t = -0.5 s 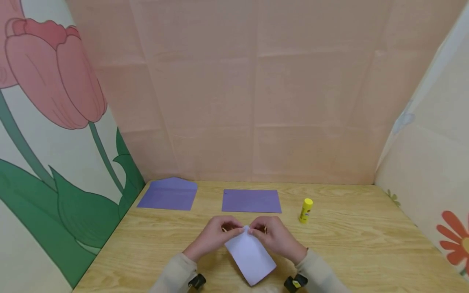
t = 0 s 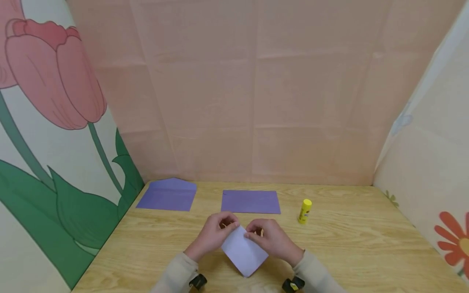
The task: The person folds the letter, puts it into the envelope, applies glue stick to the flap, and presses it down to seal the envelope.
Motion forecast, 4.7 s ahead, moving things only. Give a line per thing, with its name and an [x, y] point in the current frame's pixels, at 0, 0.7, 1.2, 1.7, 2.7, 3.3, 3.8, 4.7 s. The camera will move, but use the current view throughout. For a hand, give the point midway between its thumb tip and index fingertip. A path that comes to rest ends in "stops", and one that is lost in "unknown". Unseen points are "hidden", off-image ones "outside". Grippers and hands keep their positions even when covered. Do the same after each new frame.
folded white letter: [245, 251] [239, 243] [235, 238] [235, 237] [247, 243] stops
purple envelope with open flap: [168, 197] [168, 197] [168, 197] [168, 197] [168, 197] [168, 197] [171, 200] [185, 222]
left hand: [248, 225] [241, 220] [238, 217] [234, 216] [224, 219] [196, 214] [197, 222] [218, 251]
right hand: [253, 235] [256, 236] [260, 234] [264, 235] stops

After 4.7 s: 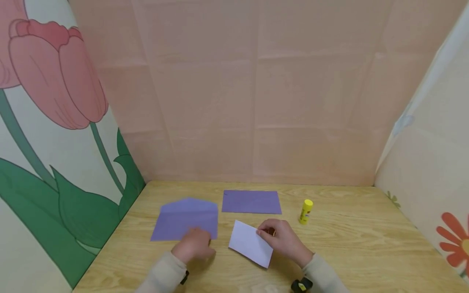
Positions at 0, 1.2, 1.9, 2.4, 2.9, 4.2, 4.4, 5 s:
folded white letter: [251, 243] [254, 233] [261, 223] [259, 222] [258, 212] [254, 212] [252, 218] [251, 224]
purple envelope with open flap: [186, 221] [233, 239] [243, 240] [243, 242] [245, 242] [252, 245] stops
left hand: [219, 251] [265, 281] [234, 243] [233, 246] [232, 246] [236, 245] stops
right hand: [265, 233] [271, 224] [279, 218] [279, 219] [278, 216] [278, 215] [277, 216] [275, 219]

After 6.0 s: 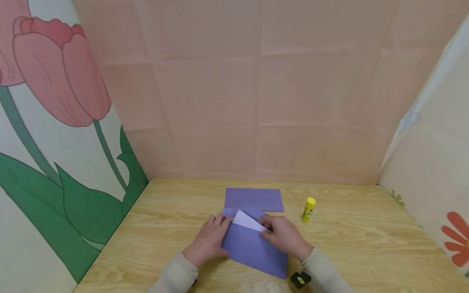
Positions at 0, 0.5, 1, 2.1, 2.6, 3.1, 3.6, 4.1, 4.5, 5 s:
folded white letter: [249, 230] [257, 208] [254, 208] [252, 213] hidden hidden hidden hidden hidden hidden
purple envelope with open flap: [254, 243] [256, 215] [250, 214] [250, 217] [251, 217] [252, 219] [252, 220] [255, 227] [255, 235] [252, 224]
left hand: [239, 237] [233, 213] [240, 222] [237, 220] [238, 220] [239, 222] [240, 222] [233, 212] [232, 221] [228, 230]
right hand: [268, 230] [280, 213] [275, 215] [272, 218] [270, 221] [269, 222] [269, 223] [271, 219] [271, 225] [283, 221]

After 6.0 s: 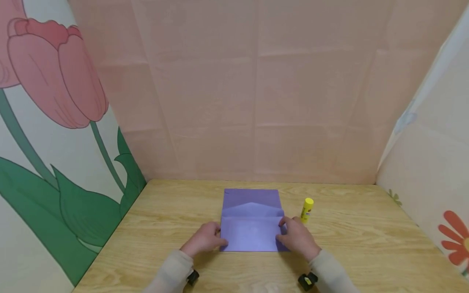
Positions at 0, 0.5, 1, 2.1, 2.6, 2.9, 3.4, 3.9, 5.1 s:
yellow glue stick: [306, 211] [306, 211] [306, 211] [306, 211] [307, 211] [307, 210] [295, 212] [271, 217] [246, 230]
yellow glue stick cap: [309, 202] [309, 202] [309, 202] [309, 202] [309, 202] [309, 202] [295, 203] [267, 205] [237, 220]
left hand: [233, 243] [232, 242] [233, 240] [221, 234] [219, 234] [218, 233] [225, 229] [243, 224] [248, 220]
right hand: [287, 233] [287, 234] [289, 231] [320, 206] [317, 213] [315, 214] [303, 215] [279, 221] [254, 237]

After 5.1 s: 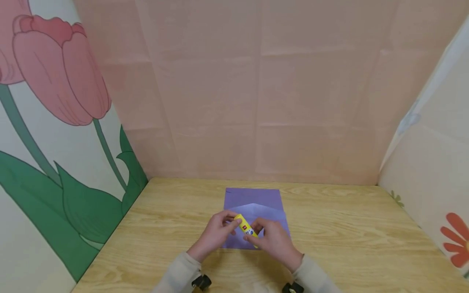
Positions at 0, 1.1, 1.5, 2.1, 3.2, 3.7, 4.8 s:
yellow glue stick: [248, 230] [252, 228] [254, 220] [239, 210] [233, 214] [235, 215] [243, 216]
yellow glue stick cap: [239, 219] [222, 216] [209, 225] stops
left hand: [250, 220] [232, 217] [217, 228] [237, 244] [235, 250] [244, 252] [247, 251]
right hand: [256, 236] [259, 232] [261, 223] [245, 214] [239, 217] [241, 218] [248, 218]

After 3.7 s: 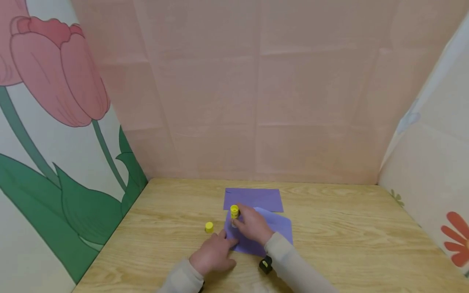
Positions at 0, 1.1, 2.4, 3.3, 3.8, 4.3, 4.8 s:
yellow glue stick: [234, 216] [243, 216] [273, 219] [289, 219] [259, 219] [264, 220] [281, 219]
right hand: [240, 219] [248, 218] [278, 222] [294, 221] [266, 222] [269, 223] [287, 220]

